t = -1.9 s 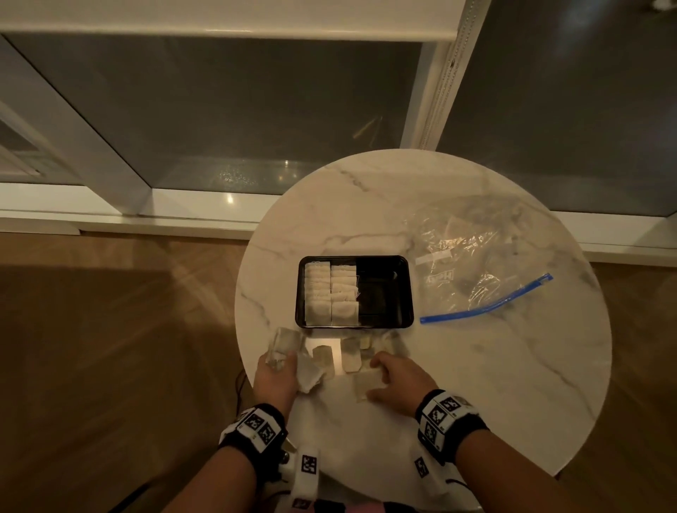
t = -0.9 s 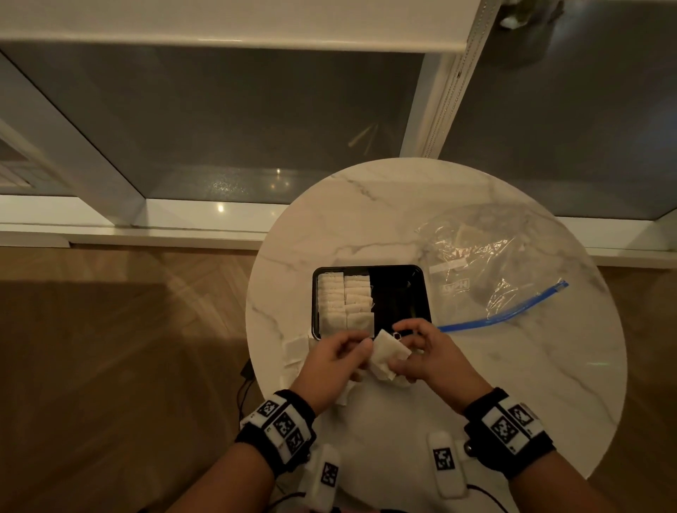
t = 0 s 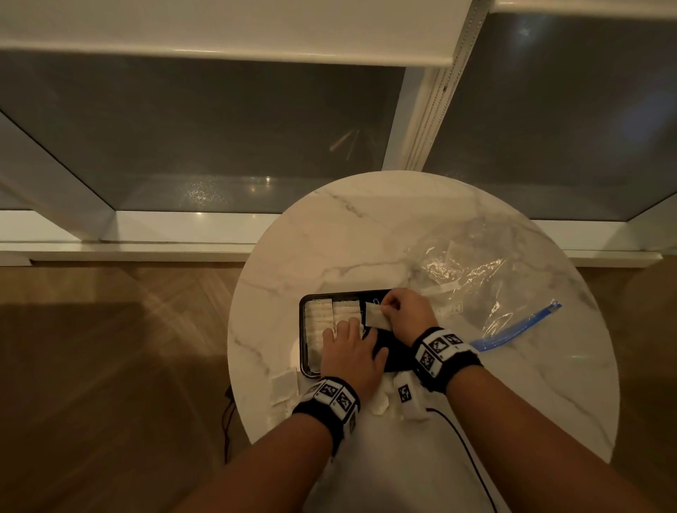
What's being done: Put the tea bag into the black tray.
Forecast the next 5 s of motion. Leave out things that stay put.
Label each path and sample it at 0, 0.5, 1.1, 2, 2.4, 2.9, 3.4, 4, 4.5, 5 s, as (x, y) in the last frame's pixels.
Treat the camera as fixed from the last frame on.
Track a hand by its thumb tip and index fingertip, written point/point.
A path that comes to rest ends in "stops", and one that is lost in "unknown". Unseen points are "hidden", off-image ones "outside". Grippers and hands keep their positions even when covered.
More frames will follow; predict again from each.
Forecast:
white tea bag: hidden hidden hidden hidden hidden hidden hidden (289, 393) (347, 384) (380, 351)
left hand: (384, 348)/(371, 332) (380, 357)/(363, 340) (379, 353)/(365, 333) (376, 356)/(366, 320) (376, 355)/(366, 320) (375, 354)/(363, 324) (343, 343)/(341, 348) (296, 398)/(292, 386) (338, 383)/(345, 378) (354, 353)/(350, 347)
right hand: (386, 306)/(383, 309) (383, 306)/(372, 305) (381, 303)/(383, 297) (386, 318)/(384, 313) (384, 317)/(378, 313) (380, 315)/(377, 308) (401, 326)/(399, 323) (379, 386)/(374, 385) (368, 396)/(363, 390) (398, 348)/(394, 348)

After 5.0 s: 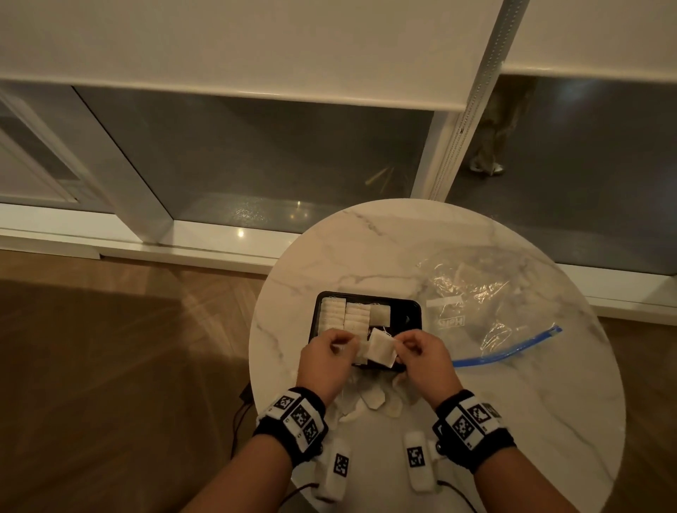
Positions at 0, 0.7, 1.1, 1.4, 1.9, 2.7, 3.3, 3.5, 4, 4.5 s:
white tea bag: (381, 347) (384, 327) (383, 326) (380, 323) (381, 317) stops
white tea bag: hidden hidden hidden (340, 391) (343, 395) (362, 362) (362, 347) (365, 340) (379, 323) (378, 323)
left hand: (356, 340)/(353, 335) (358, 357)/(315, 311) (355, 356)/(315, 310) (324, 334)/(309, 317) (326, 409)/(324, 389) (318, 367)/(320, 369) (332, 337)/(339, 346) (367, 334)/(364, 347) (328, 318)/(320, 309) (316, 321)/(314, 321)
right hand: (397, 343)/(393, 342) (401, 316)/(393, 318) (398, 312)/(392, 319) (387, 316)/(385, 313) (347, 408)/(346, 383) (369, 368)/(370, 367) (372, 344)/(368, 335) (370, 338)/(370, 327) (394, 325)/(392, 326) (396, 323)/(393, 323)

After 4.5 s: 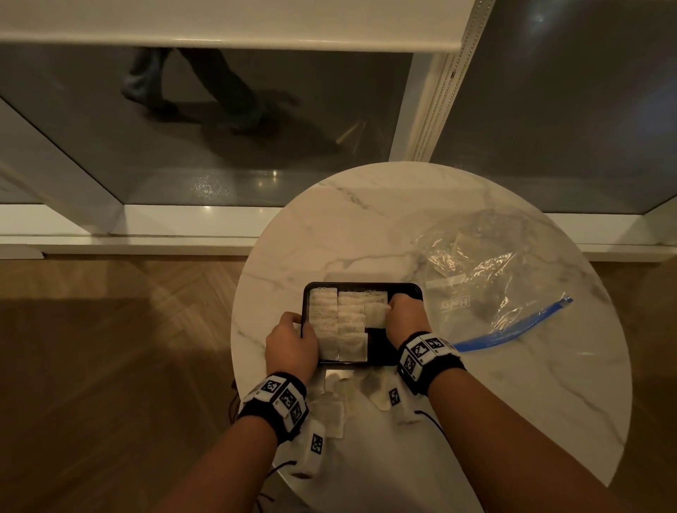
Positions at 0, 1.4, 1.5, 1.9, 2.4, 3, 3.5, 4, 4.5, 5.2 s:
white tea bag: hidden (343, 357) (352, 339) (363, 332) (380, 325) stops
left hand: (306, 321)/(303, 321) (332, 336)/(342, 336) (344, 332)/(351, 328) (360, 327)/(355, 325) (384, 370)/(378, 354) (380, 372)/(376, 343) (368, 371)/(378, 341) (366, 359)/(378, 333) (340, 370)/(339, 360) (299, 405)/(282, 383)
right hand: (395, 310)/(391, 310) (345, 356)/(346, 354) (352, 349)/(351, 352) (370, 326)/(368, 322) (397, 326)/(389, 322) (394, 321)/(388, 309) (393, 320)/(384, 312) (392, 315)/(390, 302) (390, 355)/(388, 353) (346, 417)/(341, 398)

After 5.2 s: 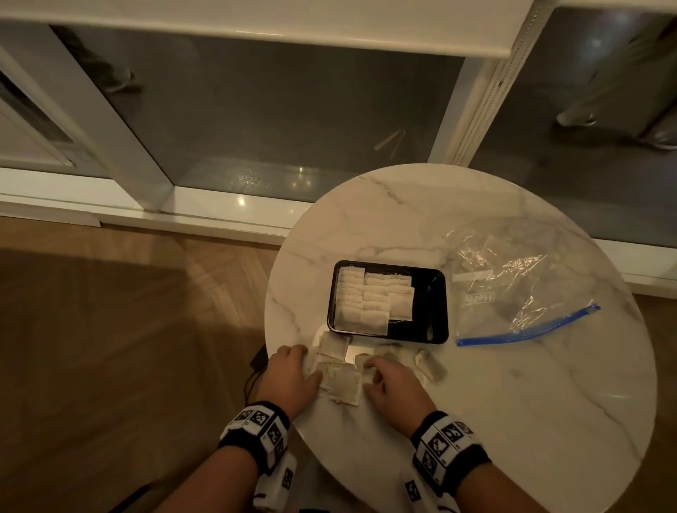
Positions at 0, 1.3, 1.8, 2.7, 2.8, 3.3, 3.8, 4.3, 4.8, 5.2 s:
white tea bag: (366, 365) (351, 373) (355, 361) (400, 313) stops
left hand: (321, 369)/(307, 349) (294, 343)/(293, 351) (349, 357)/(343, 358) (364, 328)/(364, 327) (367, 325)/(368, 329) (367, 328)/(369, 330) (368, 325)/(368, 330) (367, 325)/(368, 329) (358, 317)/(360, 313) (309, 340)/(293, 333)
right hand: (364, 384)/(361, 367) (357, 366)/(355, 372) (353, 360)/(360, 358) (412, 306)/(404, 306) (413, 310)/(403, 309) (414, 309)/(406, 308) (410, 307)/(411, 299) (410, 308)/(411, 291) (414, 303)/(414, 293) (417, 324)/(418, 316)

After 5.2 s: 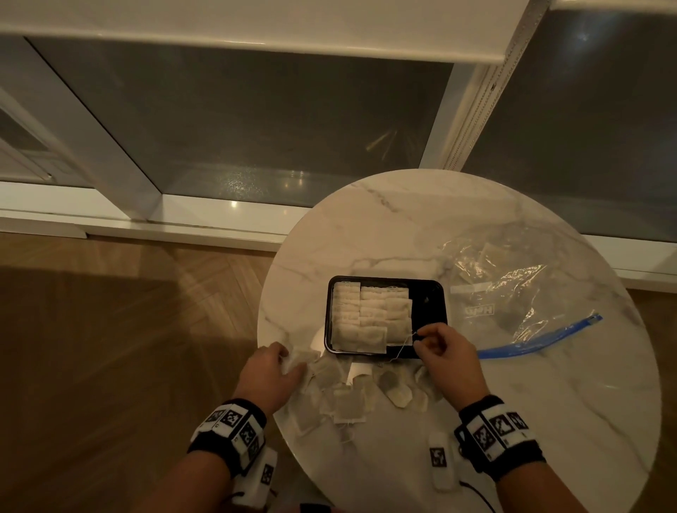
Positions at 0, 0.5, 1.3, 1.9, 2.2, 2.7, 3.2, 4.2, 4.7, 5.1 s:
white tea bag: (304, 369) (304, 369) (340, 361) (406, 334) (399, 335) (395, 338) (396, 337) (399, 342) stops
white tea bag: hidden hidden hidden hidden hidden hidden hidden (313, 368) (310, 387) (335, 379)
left hand: (304, 363)/(288, 354) (307, 376)/(293, 369) (339, 358)/(340, 352) (357, 352)/(358, 352) (354, 353)/(359, 350) (354, 350)/(360, 348) (332, 337)/(338, 329) (318, 366)/(309, 344) (313, 368)/(309, 372) (328, 361)/(328, 363)
right hand: (416, 343)/(418, 336) (377, 385)/(373, 381) (348, 364)/(350, 360) (420, 328)/(414, 326) (414, 328)/(406, 327) (406, 334)/(400, 324) (409, 325)/(409, 319) (425, 344)/(413, 336) (411, 360)/(405, 352) (344, 378)/(345, 369)

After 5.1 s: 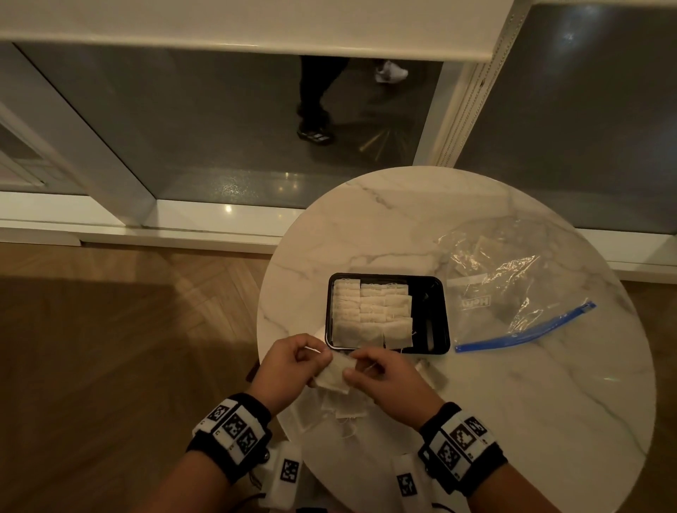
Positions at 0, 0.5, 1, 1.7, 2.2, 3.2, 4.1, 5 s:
white tea bag: (335, 372) (409, 320) (400, 335) (404, 331) (406, 333) (401, 332) stops
left hand: (328, 355)/(328, 357) (386, 348)/(381, 341) (393, 348)/(387, 345) (406, 353)/(404, 329) (410, 357)/(398, 339) (409, 358)/(402, 343) (408, 362)/(400, 354) (408, 363)/(399, 355)
right hand: (344, 370)/(345, 362) (418, 317)/(412, 312) (407, 333)/(405, 326) (411, 316)/(410, 319) (413, 318)/(411, 316) (411, 315)/(406, 320) (411, 312)/(409, 317) (412, 319)/(405, 321)

